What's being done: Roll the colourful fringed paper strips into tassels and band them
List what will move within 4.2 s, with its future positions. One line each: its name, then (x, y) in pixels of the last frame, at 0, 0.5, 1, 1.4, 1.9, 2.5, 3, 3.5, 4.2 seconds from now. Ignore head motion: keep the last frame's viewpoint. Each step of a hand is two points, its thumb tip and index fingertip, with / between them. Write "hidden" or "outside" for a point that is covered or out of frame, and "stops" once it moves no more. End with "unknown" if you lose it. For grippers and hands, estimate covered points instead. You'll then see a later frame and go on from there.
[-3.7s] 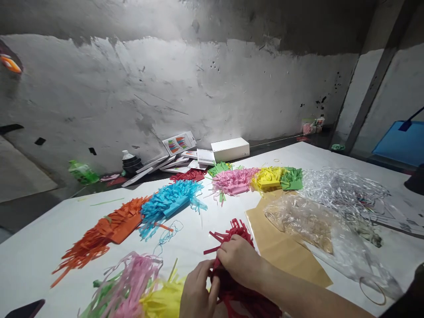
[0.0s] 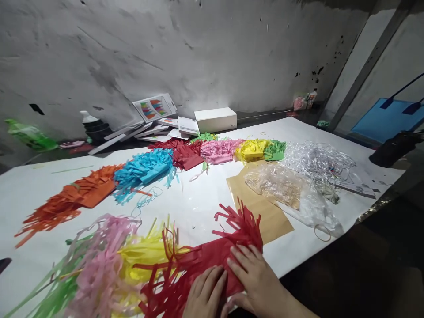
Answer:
stack of red fringed paper: (209, 261) (216, 261) (216, 265) (218, 265) (216, 263) (216, 268) (214, 269) (220, 269) (219, 269)
left hand: (228, 300)/(226, 275) (225, 297)/(226, 278) (208, 290)/(215, 275) (206, 266)/(212, 271) (207, 265)/(211, 268) (199, 256)/(203, 267) (204, 273)/(214, 264) (201, 281)/(216, 273) (202, 284)/(215, 274)
right hand: (229, 291)/(228, 258) (246, 279)/(237, 277) (238, 267)/(231, 271) (229, 257)/(233, 248) (234, 259)/(225, 241) (228, 248)/(225, 249) (225, 263)/(220, 259) (267, 244)/(255, 228) (228, 266)/(227, 272)

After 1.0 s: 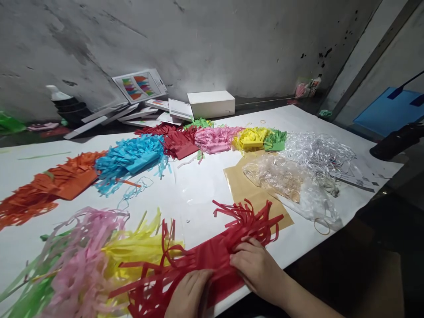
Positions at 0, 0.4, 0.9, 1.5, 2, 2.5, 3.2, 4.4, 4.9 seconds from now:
left hand: (204, 286)/(211, 270) (202, 261)/(208, 265) (202, 260)/(207, 262) (194, 251)/(198, 261) (199, 268)/(210, 258) (196, 276)/(212, 267) (197, 279)/(211, 268) (200, 260)/(204, 255) (201, 270)/(212, 263)
right hand: (236, 263)/(228, 267) (226, 252)/(231, 242) (232, 256)/(223, 237) (226, 243)/(222, 243) (222, 258)/(216, 254) (266, 238)/(254, 221) (226, 262)/(224, 267) (225, 255)/(222, 259) (224, 256)/(222, 260)

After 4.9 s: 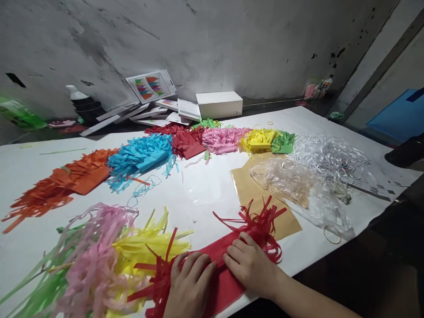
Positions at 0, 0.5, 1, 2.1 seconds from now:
left hand: (207, 272)/(218, 265) (204, 268)/(207, 268) (207, 265)/(214, 263) (209, 263)/(213, 268)
right hand: (230, 259)/(228, 263) (236, 247)/(238, 252) (233, 256)/(230, 261) (242, 253)/(240, 258)

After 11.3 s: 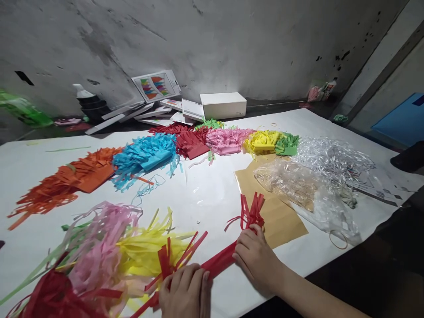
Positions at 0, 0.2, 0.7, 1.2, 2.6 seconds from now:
red fringed paper sheet: (219, 261) (219, 260) (220, 260) (225, 266) (229, 270)
right hand: (235, 253)/(238, 260) (233, 242)/(236, 247) (228, 260)/(231, 269) (244, 256)/(245, 263) (248, 263)/(243, 270)

